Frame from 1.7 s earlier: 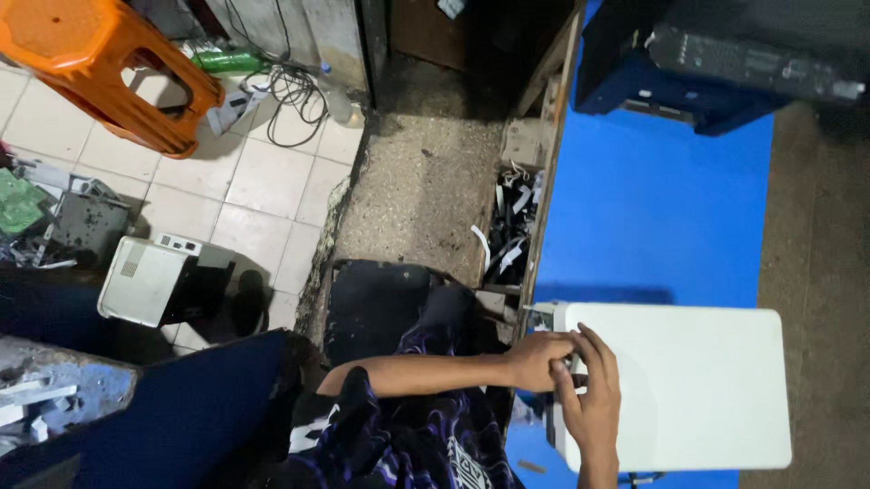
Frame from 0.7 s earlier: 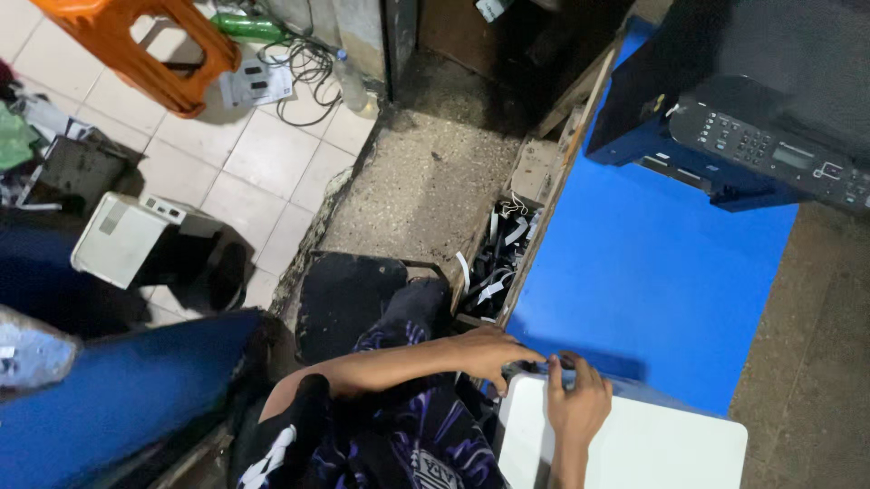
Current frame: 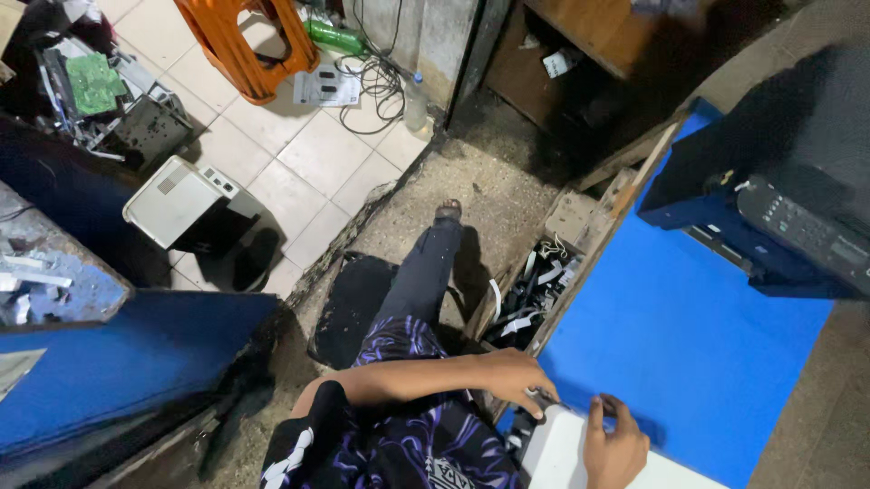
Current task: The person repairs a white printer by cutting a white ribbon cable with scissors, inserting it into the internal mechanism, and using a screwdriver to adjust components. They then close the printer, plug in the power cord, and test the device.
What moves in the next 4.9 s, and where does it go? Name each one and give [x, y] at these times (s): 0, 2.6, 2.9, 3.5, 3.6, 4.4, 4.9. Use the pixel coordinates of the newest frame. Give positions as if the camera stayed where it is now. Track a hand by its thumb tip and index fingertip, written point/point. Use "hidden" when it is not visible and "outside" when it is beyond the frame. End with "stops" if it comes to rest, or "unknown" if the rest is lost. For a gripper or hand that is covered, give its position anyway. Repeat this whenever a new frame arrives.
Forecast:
black power cord: [374, 92] [368, 72] [369, 93] [340, 49] [344, 52] [465, 80] [484, 104]
left hand: [537, 421]/[556, 401] [376, 99]/[369, 95] [386, 114]/[386, 113] [397, 114]/[394, 131] [400, 116]/[395, 138] [500, 170]/[490, 181] [488, 165]/[477, 176]

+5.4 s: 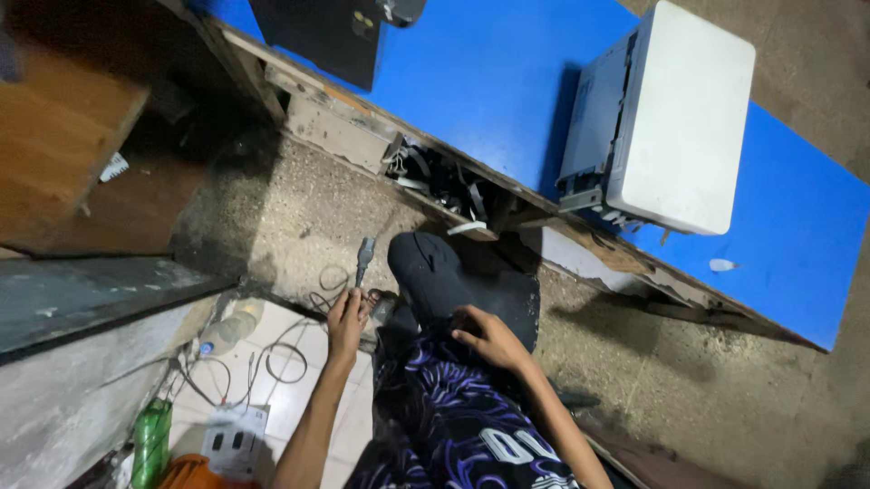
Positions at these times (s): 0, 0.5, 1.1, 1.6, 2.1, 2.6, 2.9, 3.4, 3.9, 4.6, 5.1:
white printer: [666, 122] [666, 122] [666, 122] [666, 122] [666, 122] [670, 122] [674, 127] [673, 125] [668, 134] [668, 131] [667, 140]
black power cord: [313, 315] [310, 329] [300, 336] [300, 335] [332, 309] [394, 285] [416, 278] [435, 240] [439, 230] stops
left hand: [358, 279]/[370, 288] [359, 273]/[370, 282] [344, 274]/[359, 283] [341, 279]/[355, 288] [378, 261]/[390, 267] [533, 222]/[545, 219] [559, 207]/[559, 214] [571, 171]/[560, 188] stops
right hand: [451, 332]/[449, 310] [462, 330]/[455, 311] [464, 315]/[464, 290] [513, 299]/[513, 276] [539, 264]/[533, 243] [608, 185]/[632, 161] [606, 177]/[639, 147] [645, 154]/[660, 141] [646, 168]/[656, 156] stops

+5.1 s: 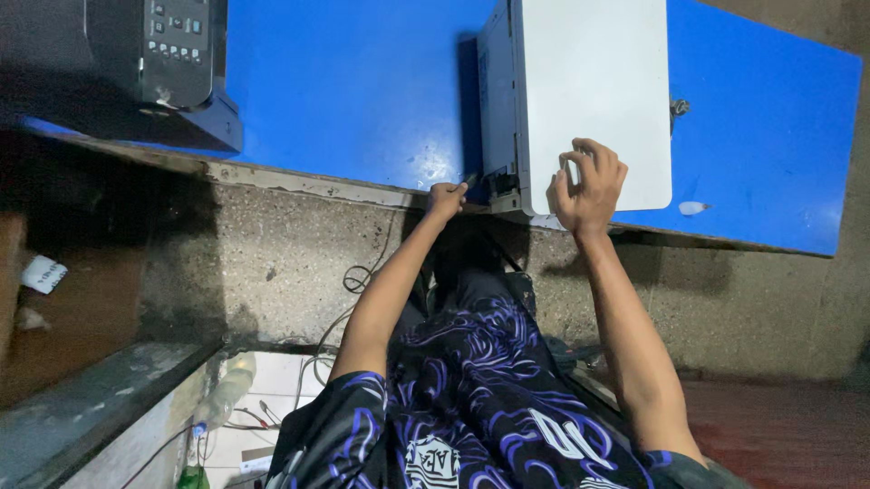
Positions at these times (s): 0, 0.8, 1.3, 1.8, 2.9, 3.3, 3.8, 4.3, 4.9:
white printer: [582, 102] [580, 88] [579, 92] [584, 92] [599, 74] [595, 71] [536, 59] [505, 52] [502, 54]
black power cord: [357, 280] [350, 275] [347, 263] [358, 263] [389, 260] [578, 232] stops
left hand: [482, 165]/[480, 183] [492, 178]/[481, 172] [491, 183]/[482, 174] [494, 182]/[487, 171] [492, 173]/[484, 158] [590, 181]/[576, 152] [436, 103]/[442, 78] [448, 92]/[416, 45] [449, 98]/[405, 55]
right hand: [553, 163]/[561, 146] [555, 163]/[562, 147] [553, 168]/[561, 150] [554, 167]/[561, 150] [538, 158]/[554, 142] [621, 163]/[640, 118] [498, 190]/[526, 121] [532, 165]/[515, 135] [545, 106]/[634, 30]

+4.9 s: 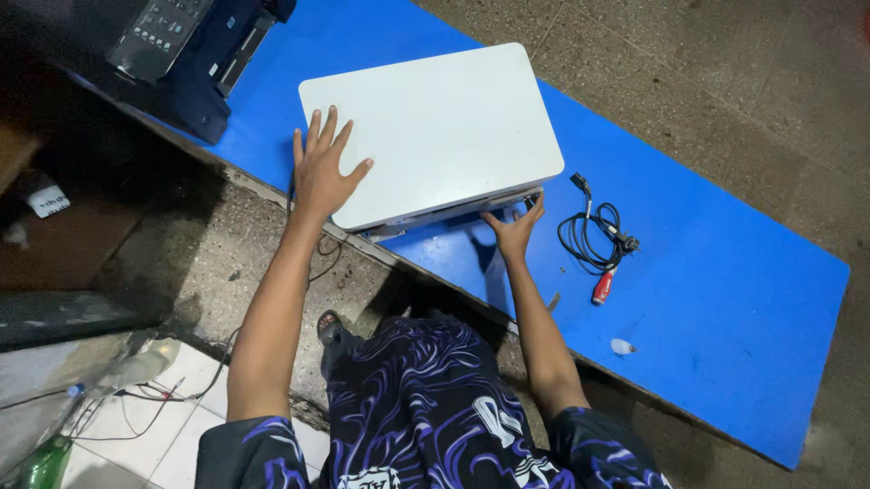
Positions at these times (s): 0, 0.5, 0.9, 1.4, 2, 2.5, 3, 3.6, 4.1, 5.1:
white printer: [432, 139] [428, 137] [422, 124] [414, 121] stops
left hand: [380, 160]/[355, 115] [454, 211]/[433, 152] [441, 197]/[418, 136] [426, 201]/[410, 134] [424, 202]/[409, 132] [427, 202]/[409, 132] [424, 203]/[404, 136] [424, 205]/[403, 138] stops
right hand: [466, 194]/[559, 157] [468, 194]/[560, 165] [471, 214]/[543, 179] [471, 228]/[524, 189] [473, 232]/[519, 186] [544, 195]/[501, 184] [527, 190]/[471, 184] [531, 187]/[459, 183] stops

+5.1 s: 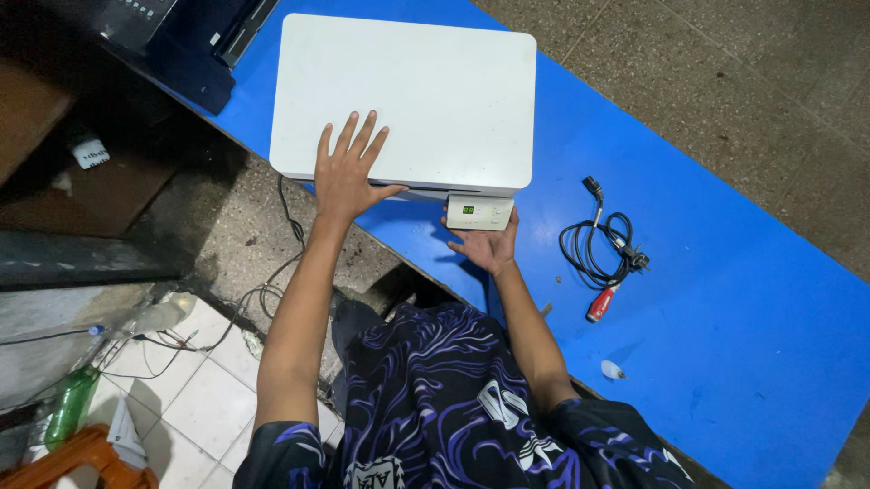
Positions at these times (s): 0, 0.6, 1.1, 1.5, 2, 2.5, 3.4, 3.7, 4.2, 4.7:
right hand: [523, 187]/[448, 177] [525, 191]/[450, 177] [523, 186]/[451, 173] [526, 190]/[458, 176] [518, 187]/[465, 176] stops

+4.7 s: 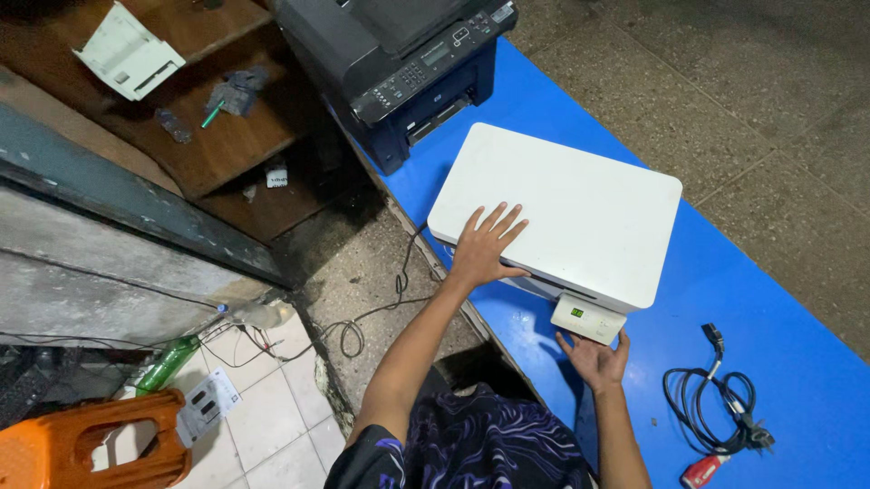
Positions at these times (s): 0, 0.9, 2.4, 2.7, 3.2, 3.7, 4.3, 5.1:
right hand: [627, 314]/[586, 292] [630, 313]/[595, 284] [642, 314]/[599, 281] [641, 317]/[601, 284] [637, 317]/[596, 285] [636, 321]/[588, 290] [638, 319]/[596, 287] [637, 319]/[598, 289]

